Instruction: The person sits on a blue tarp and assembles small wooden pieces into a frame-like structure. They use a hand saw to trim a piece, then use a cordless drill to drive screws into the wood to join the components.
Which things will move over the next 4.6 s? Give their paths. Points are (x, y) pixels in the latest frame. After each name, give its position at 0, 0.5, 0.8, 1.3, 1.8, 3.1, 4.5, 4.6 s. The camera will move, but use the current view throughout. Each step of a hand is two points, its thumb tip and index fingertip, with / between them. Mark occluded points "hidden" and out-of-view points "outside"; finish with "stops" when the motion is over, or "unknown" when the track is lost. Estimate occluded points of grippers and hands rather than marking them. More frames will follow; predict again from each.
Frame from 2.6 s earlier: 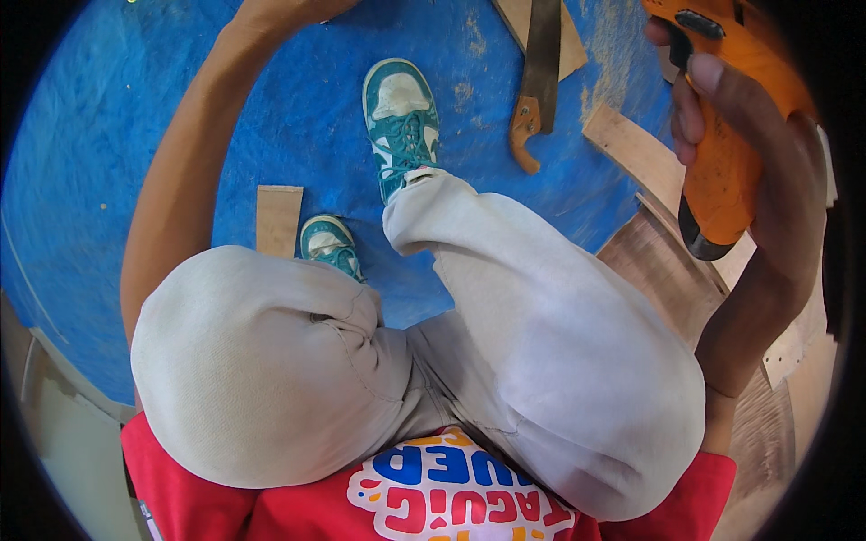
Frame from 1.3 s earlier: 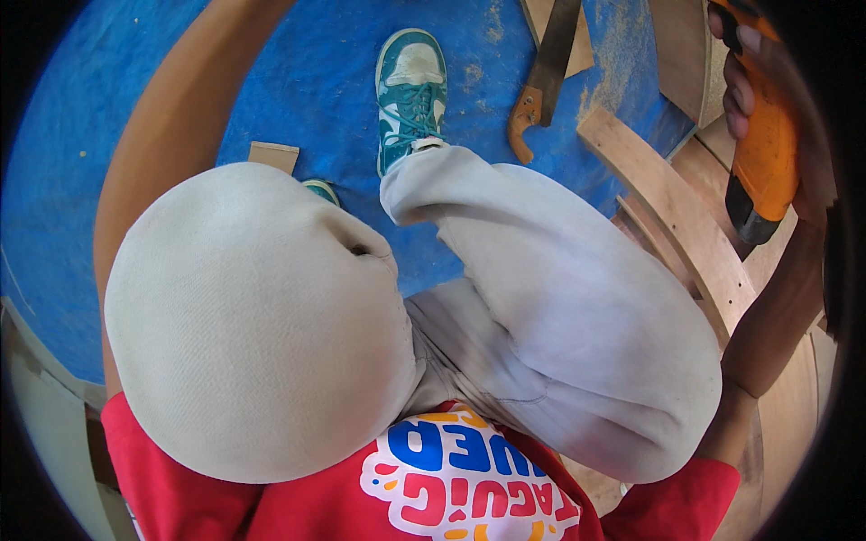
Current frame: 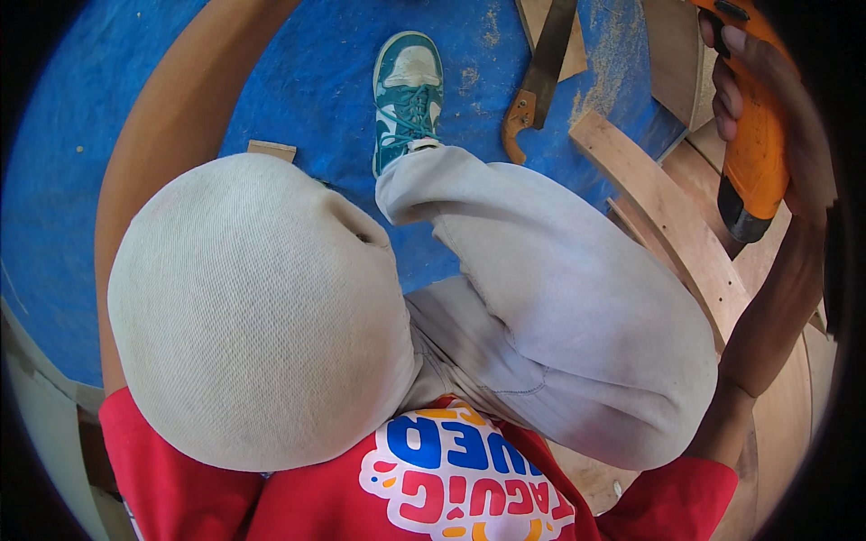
orange cordless drill: (758, 95) (764, 98) (765, 94) (763, 83) (761, 65) (763, 46) hidden hidden
right hand: (728, 49)/(707, 52) (723, 46)/(711, 59) (723, 39)/(714, 59) (719, 42)/(709, 56) (723, 51)/(706, 60) (715, 52)/(700, 53) (701, 40)/(700, 70) (697, 36)/(699, 65)

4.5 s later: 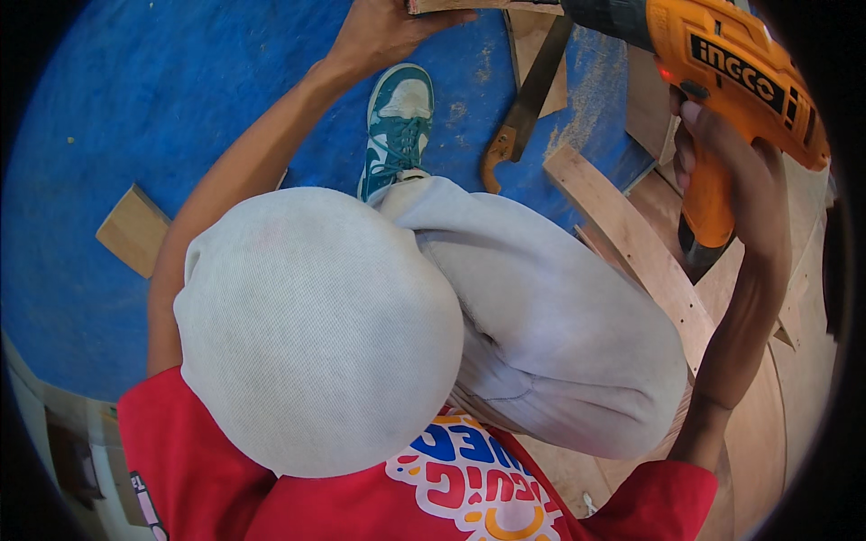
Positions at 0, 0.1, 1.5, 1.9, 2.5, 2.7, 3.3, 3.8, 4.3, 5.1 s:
orange cordless drill: (724, 81) (721, 80) (715, 67) (710, 149) (706, 148) (704, 118) (694, 71) (677, 64) (667, 76) (658, 80)
joined plywood panel assembly: (474, 4) (475, 4) (478, 1) hidden hidden hidden (415, 14) (430, 11) (545, 4) outside
left hand: (469, 11)/outside (466, 12)/outside (465, 13)/outside (447, 8)/outside (458, 5)/outside (458, 6)/outside (459, 10)/outside (460, 9)/outside (455, 22)/outside (447, 29)/outside
right hand: (683, 112)/(677, 132) (681, 109)/(677, 128) (678, 104)/(669, 115) (678, 84)/(666, 88) (674, 76)/(665, 75) (653, 89)/(652, 102) (647, 98)/(646, 109) (642, 103)/(642, 99) (638, 118)/(632, 92) (631, 121)/(623, 97)

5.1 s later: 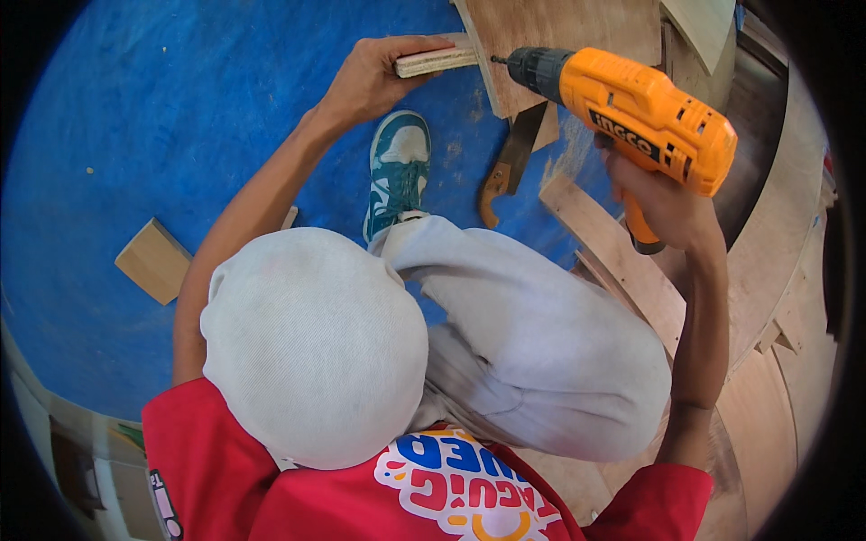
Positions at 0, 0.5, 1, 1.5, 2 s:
orange cordless drill: (633, 119) (599, 148) (533, 212) (450, 152) (511, 171)
joined plywood panel assembly: (541, 34) (561, 26) outside outside outside
left hand: (439, 79)/(450, 46) outside outside outside outside
right hand: (606, 164)/(599, 140) (574, 183)/(574, 152) (511, 215)/(532, 195) (456, 175)/(482, 137) (428, 98)/(430, 25)

